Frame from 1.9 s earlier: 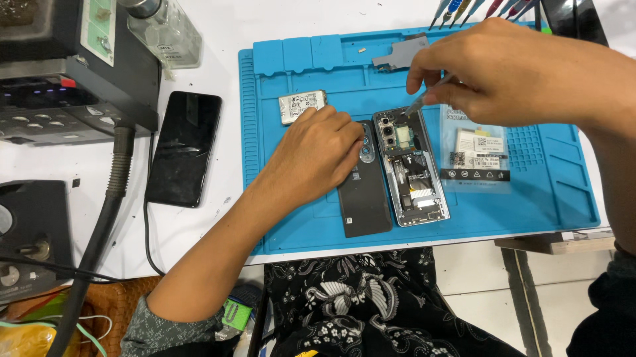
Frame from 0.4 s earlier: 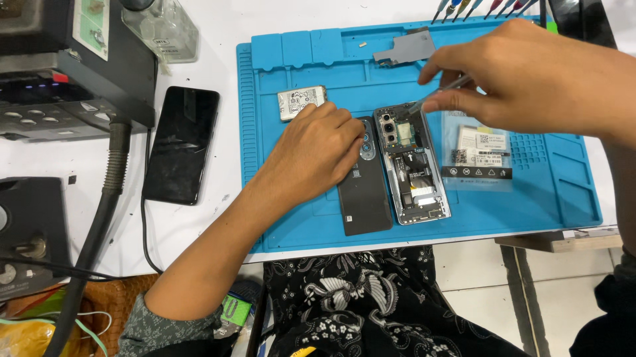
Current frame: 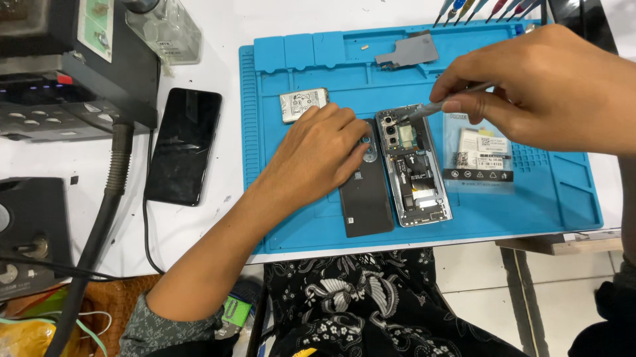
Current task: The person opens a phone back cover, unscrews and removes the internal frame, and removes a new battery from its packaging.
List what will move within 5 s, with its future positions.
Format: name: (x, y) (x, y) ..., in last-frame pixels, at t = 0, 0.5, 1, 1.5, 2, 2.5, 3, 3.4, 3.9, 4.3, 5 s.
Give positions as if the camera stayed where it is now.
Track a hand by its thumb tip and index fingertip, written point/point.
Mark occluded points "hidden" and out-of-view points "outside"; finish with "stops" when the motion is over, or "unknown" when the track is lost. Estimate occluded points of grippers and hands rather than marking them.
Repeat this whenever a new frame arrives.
silver precision screwdriver: (452, 99) (446, 102) (448, 115) (472, 86) (470, 84) (463, 80) (459, 76) (459, 77) (461, 82) (464, 78) (467, 78)
left hand: (366, 146)/(361, 136) (366, 147)/(365, 133) (380, 158)/(370, 150) (366, 160)/(335, 174) (372, 157)/(342, 169) (376, 155)/(352, 156) (374, 152)/(350, 157) stops
right hand: (456, 108)/(441, 99) (451, 108)/(440, 99) (441, 125)/(428, 116) (475, 86)/(472, 78) (469, 84)/(472, 78) (453, 79)/(460, 75) (453, 82)/(451, 85) (453, 80)/(450, 81) (456, 81)/(448, 74) (469, 80)/(448, 76) (454, 85)/(455, 68)

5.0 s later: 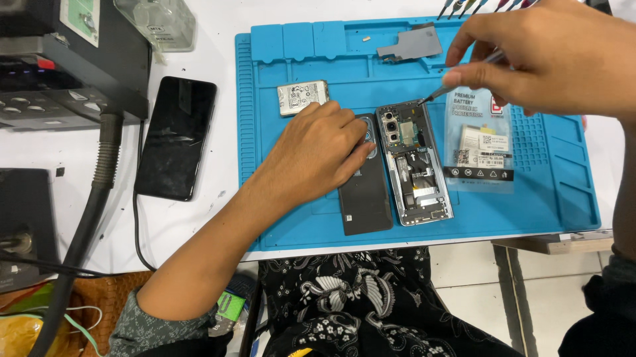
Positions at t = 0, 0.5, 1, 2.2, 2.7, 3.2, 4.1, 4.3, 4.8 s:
silver precision screwdriver: (471, 71) (473, 69) (473, 74) (458, 98) (450, 77) (445, 80) (417, 78) (414, 82) (421, 77)
left hand: (372, 145)/(350, 146) (371, 143)/(351, 145) (370, 143)/(349, 146) (378, 150)/(358, 154) (373, 163)/(353, 163) (368, 143)/(348, 151) stops
right hand: (458, 78)/(459, 60) (464, 85)/(457, 56) (478, 72)/(463, 67) (452, 102)/(442, 98) (443, 83)/(442, 75) (442, 85)/(436, 77) (421, 71)/(414, 82) (407, 74)/(415, 78) (424, 73)/(414, 78)

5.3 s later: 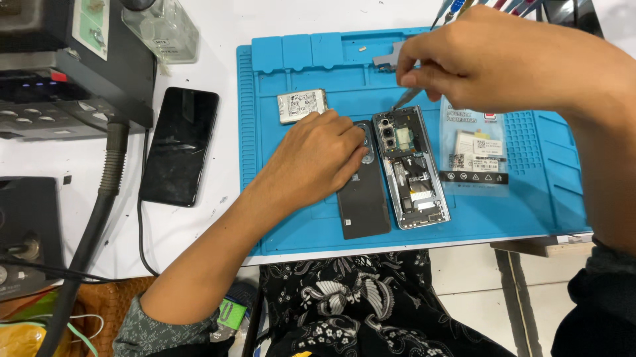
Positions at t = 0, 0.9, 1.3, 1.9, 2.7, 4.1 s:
silver precision screwdriver: (415, 89) (417, 94) (428, 87) (447, 80) (560, 104) (501, 121)
left hand: (364, 149)/(346, 154) (363, 148)/(345, 154) (363, 147)/(346, 153) (363, 146)/(347, 150) (373, 161)/(349, 168) (367, 141)/(346, 151)
right hand: (414, 84)/(402, 77) (418, 88)/(411, 88) (428, 95)/(413, 89) (450, 90)/(429, 86) (565, 103)/(555, 95) (423, 121)/(421, 121)

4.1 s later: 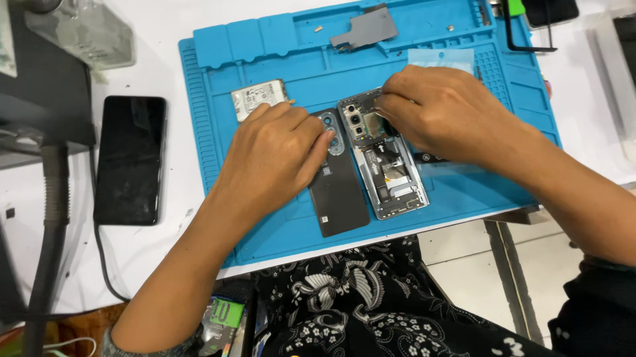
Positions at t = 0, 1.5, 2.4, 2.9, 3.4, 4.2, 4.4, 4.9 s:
right hand: (388, 103)/(387, 103) (409, 131)/(415, 126) (395, 129)/(396, 137) (389, 129)/(401, 137) (411, 116)/(409, 121) (410, 121)/(416, 157) (410, 124)/(416, 163) (402, 122)/(408, 155)

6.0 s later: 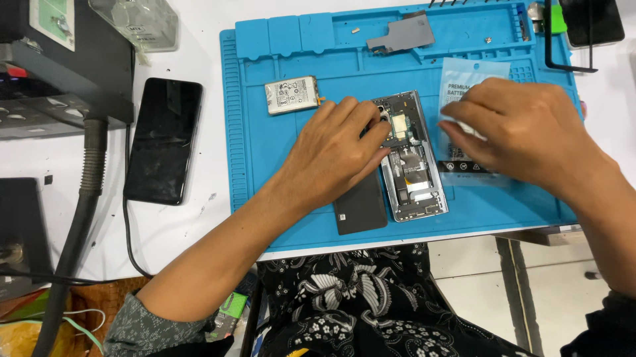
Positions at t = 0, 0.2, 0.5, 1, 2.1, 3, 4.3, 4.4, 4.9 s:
black internal phone frame: (399, 107) (399, 107) (399, 107) (399, 107) (403, 108) (405, 109) (406, 109) (407, 110) (404, 92)
left hand: (386, 147)/(376, 134) (390, 150)/(377, 137) (389, 147)/(384, 135) (390, 149)/(382, 135) (391, 146)/(390, 132) (391, 138)/(387, 141) (396, 140)/(397, 131) (396, 138)/(396, 131) (350, 93)/(358, 73)
right hand: (443, 122)/(452, 114) (433, 133)/(448, 126) (434, 138)/(427, 128) (424, 148)/(423, 143) (405, 137)/(419, 131) (405, 139)/(416, 132) (410, 145)/(430, 118) (413, 138)/(427, 117) (426, 95)/(428, 91)

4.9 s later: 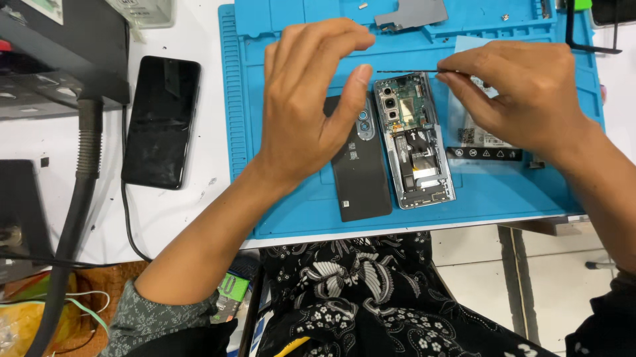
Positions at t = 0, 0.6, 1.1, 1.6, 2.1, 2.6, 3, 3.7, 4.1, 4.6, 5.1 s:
black internal phone frame: (417, 71) (315, 116) (329, 121) stops
translucent packet with new battery: (484, 124) (484, 124) (484, 124) (490, 106) (540, 93) (601, 90) outside outside outside outside (632, 198)
left hand: (362, 68)/(372, 46) (263, 28)/(267, 9) (282, 28)/(301, 17) (330, 57)/(345, 49) (337, 63)/(349, 58) (437, 126)/(440, 92) (535, 121)/(518, 97) outside outside outside (631, 112)/(605, 139)
right hand: (440, 75)/(442, 70) (329, 115)/(333, 120) (508, 33)/(480, 25) (494, 59)/(491, 35) (566, 29)/(554, 54) outside outside (592, 146)/(588, 110) outside (622, 61)/(608, 76) (603, 125)/(593, 150)

